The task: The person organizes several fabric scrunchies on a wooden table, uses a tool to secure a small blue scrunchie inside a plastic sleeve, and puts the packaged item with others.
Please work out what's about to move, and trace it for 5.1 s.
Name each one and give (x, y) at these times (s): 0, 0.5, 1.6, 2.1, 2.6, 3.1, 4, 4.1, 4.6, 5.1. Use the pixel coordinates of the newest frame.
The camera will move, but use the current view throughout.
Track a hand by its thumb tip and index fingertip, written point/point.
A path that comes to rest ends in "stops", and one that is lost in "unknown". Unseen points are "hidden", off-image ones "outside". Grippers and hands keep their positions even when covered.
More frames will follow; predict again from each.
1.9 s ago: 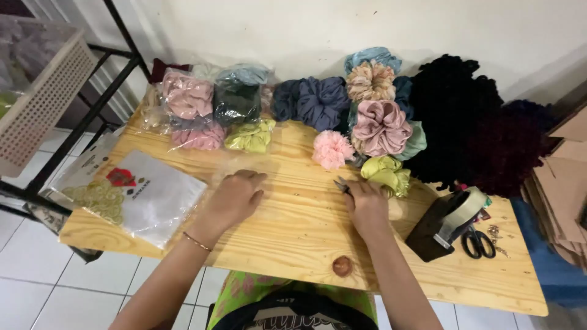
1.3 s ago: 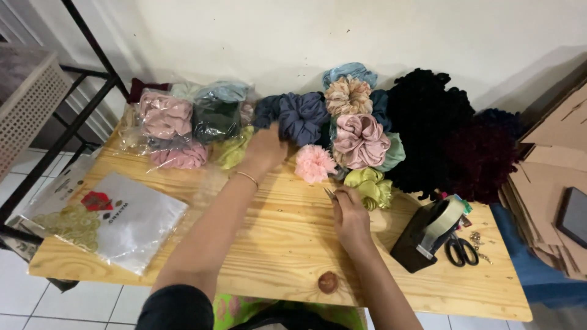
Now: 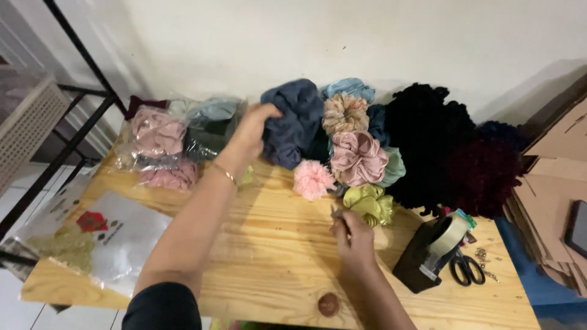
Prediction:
dark slate-blue scrunchie: (293, 112) (312, 196) (275, 203) (278, 194) (288, 198) (295, 209) (286, 200) stops
large periwinkle scrunchie: (283, 151) (283, 151) (370, 105) (367, 125) stops
small black thread snips: (338, 217) (365, 201) hidden (323, 189) (316, 202) (326, 214) (305, 212) (305, 213) (303, 208) (310, 209)
left hand: (279, 114)/(281, 112) (309, 202)/(308, 189) (276, 201)/(285, 186) (284, 201)/(287, 181) (288, 209)/(293, 179) (295, 220)/(295, 197) (282, 218)/(299, 192) stops
right hand: (339, 220)/(333, 217) (348, 196)/(349, 184) (376, 127)/(375, 109) (339, 187)/(320, 179) (323, 201)/(306, 194) (312, 204)/(311, 204) (299, 212)/(288, 198) (299, 213)/(290, 201) (306, 209)/(293, 202) (308, 212)/(299, 199)

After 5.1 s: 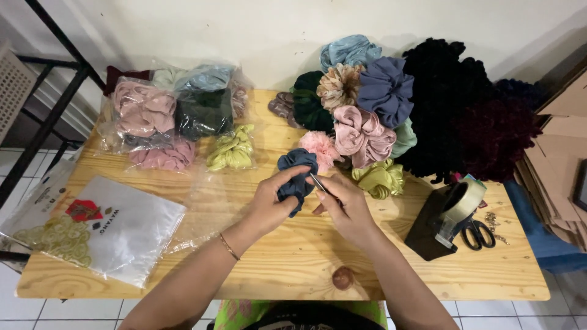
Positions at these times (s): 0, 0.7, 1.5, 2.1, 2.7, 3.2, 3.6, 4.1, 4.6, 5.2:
dark slate-blue scrunchie: (296, 179) (298, 180) (300, 175) (299, 178) (302, 187) (295, 195) (301, 183) (301, 185) (301, 185) (305, 186)
small black thread snips: (323, 188) (314, 190) (310, 204) (342, 191) (350, 190) (329, 201) (343, 195) (324, 200) (340, 196) (344, 191)
left hand: (292, 199)/(308, 168) (292, 200)/(306, 169) (301, 203)/(305, 163) (300, 197)/(297, 168) (303, 205)/(305, 170) (283, 167)/(297, 171) (312, 200)/(312, 180) (308, 199)/(310, 174) (305, 199)/(310, 173) (303, 200)/(303, 194)
right hand: (321, 191)/(310, 178) (316, 192)/(304, 179) (303, 206)/(297, 184) (334, 194)/(323, 179) (340, 187)/(329, 174) (320, 199)/(310, 188) (331, 196)/(322, 181) (314, 198)/(305, 188) (328, 195)/(321, 183) (329, 188)/(321, 176)

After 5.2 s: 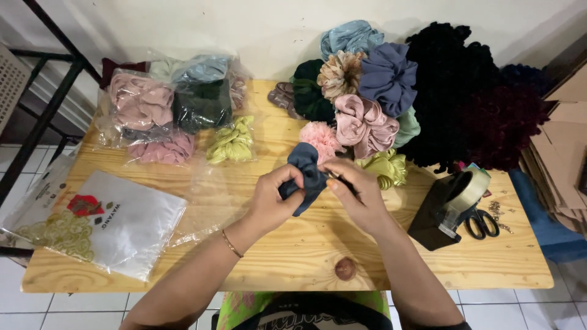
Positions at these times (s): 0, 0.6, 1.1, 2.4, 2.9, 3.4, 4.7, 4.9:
dark slate-blue scrunchie: (305, 177) (304, 178) (301, 175) (304, 176) (304, 184) (308, 190) (299, 181) (302, 184)
small black thread snips: (344, 182) (349, 184) (347, 191) (345, 185) (342, 186) (338, 188) (331, 191) (332, 187)
left hand: (303, 191)/(302, 185) (307, 185)/(305, 180) (301, 182)/(295, 172) (303, 187)/(294, 169) (311, 193)/(305, 159) (313, 199)/(309, 175) (298, 175)/(291, 183) (305, 184)/(303, 175)
right hand: (328, 179)/(321, 167) (334, 188)/(323, 174) (330, 191)/(319, 181) (329, 185)/(323, 171) (326, 177)/(317, 172) (324, 179)/(317, 172) (317, 191)/(309, 181) (318, 184)/(311, 174)

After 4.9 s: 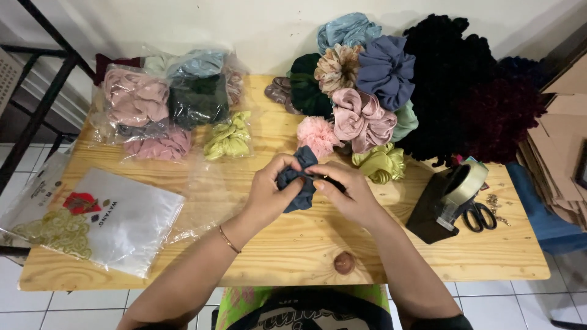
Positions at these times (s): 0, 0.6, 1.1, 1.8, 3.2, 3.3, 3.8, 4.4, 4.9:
dark slate-blue scrunchie: (299, 180) (298, 182) (297, 184) (300, 176) (297, 167) (296, 167) (297, 182) (298, 180) (296, 161)
small black thread snips: (329, 182) (331, 184) (329, 175) (340, 171) (312, 178) (311, 176) (317, 181) (333, 182) (319, 176)
left hand: (302, 180)/(300, 170) (301, 183)/(309, 161) (299, 183)/(302, 152) (299, 181)/(300, 165) (299, 190)/(290, 190) (298, 189)/(288, 191) (293, 187)/(304, 151) (305, 176)/(304, 158) (301, 179)/(303, 158)
right hand: (315, 180)/(308, 169) (316, 177)/(309, 172) (326, 176)/(314, 162) (328, 171)/(322, 152) (309, 181)/(304, 168) (309, 179)/(305, 167) (310, 179)/(304, 170) (322, 179)/(313, 166) (313, 175)/(308, 167)

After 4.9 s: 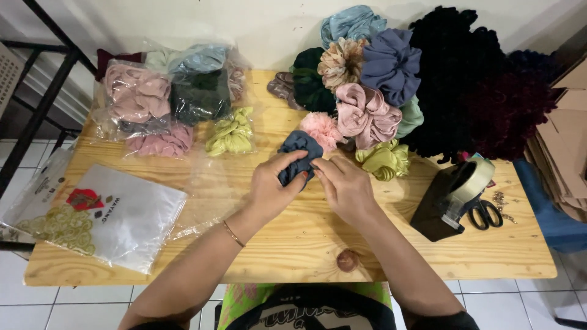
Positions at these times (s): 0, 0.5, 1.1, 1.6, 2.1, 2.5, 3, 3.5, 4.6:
small black thread snips: (323, 172) (330, 174) (331, 168) (328, 175) (317, 172) (312, 180) (329, 170) (325, 176) (328, 179)
left hand: (305, 174)/(307, 154) (303, 174)/(306, 154) (305, 179)/(308, 148) (304, 174)/(307, 154) (304, 175)/(309, 147) (299, 177)/(299, 143) (304, 167)/(304, 163) (306, 179)/(309, 149) (308, 175)/(311, 152)
right hand: (317, 170)/(312, 163) (318, 170)/(312, 163) (320, 163)/(311, 154) (315, 170)/(309, 161) (308, 174)/(304, 163) (304, 179)/(298, 170) (315, 166)/(307, 159) (308, 173)/(303, 162) (316, 173)/(309, 166)

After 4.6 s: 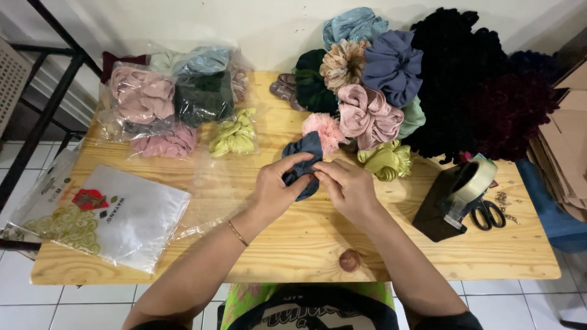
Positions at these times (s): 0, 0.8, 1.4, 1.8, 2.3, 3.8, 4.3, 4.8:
small black thread snips: (330, 180) (336, 175) (345, 174) (354, 172) (344, 178) (335, 174) (334, 180) (349, 172)
left hand: (310, 175)/(313, 152) (309, 176)/(305, 155) (310, 185)/(309, 145) (307, 182)/(311, 164) (301, 160)/(303, 178) (302, 175)/(311, 150) (305, 177)/(303, 148) (307, 177)/(306, 157)
right hand: (318, 174)/(311, 167) (322, 172)/(312, 163) (331, 173)/(324, 161) (342, 168)/(333, 160) (326, 175)/(316, 162) (322, 168)/(316, 163) (321, 171)/(313, 169) (337, 165)/(327, 154)

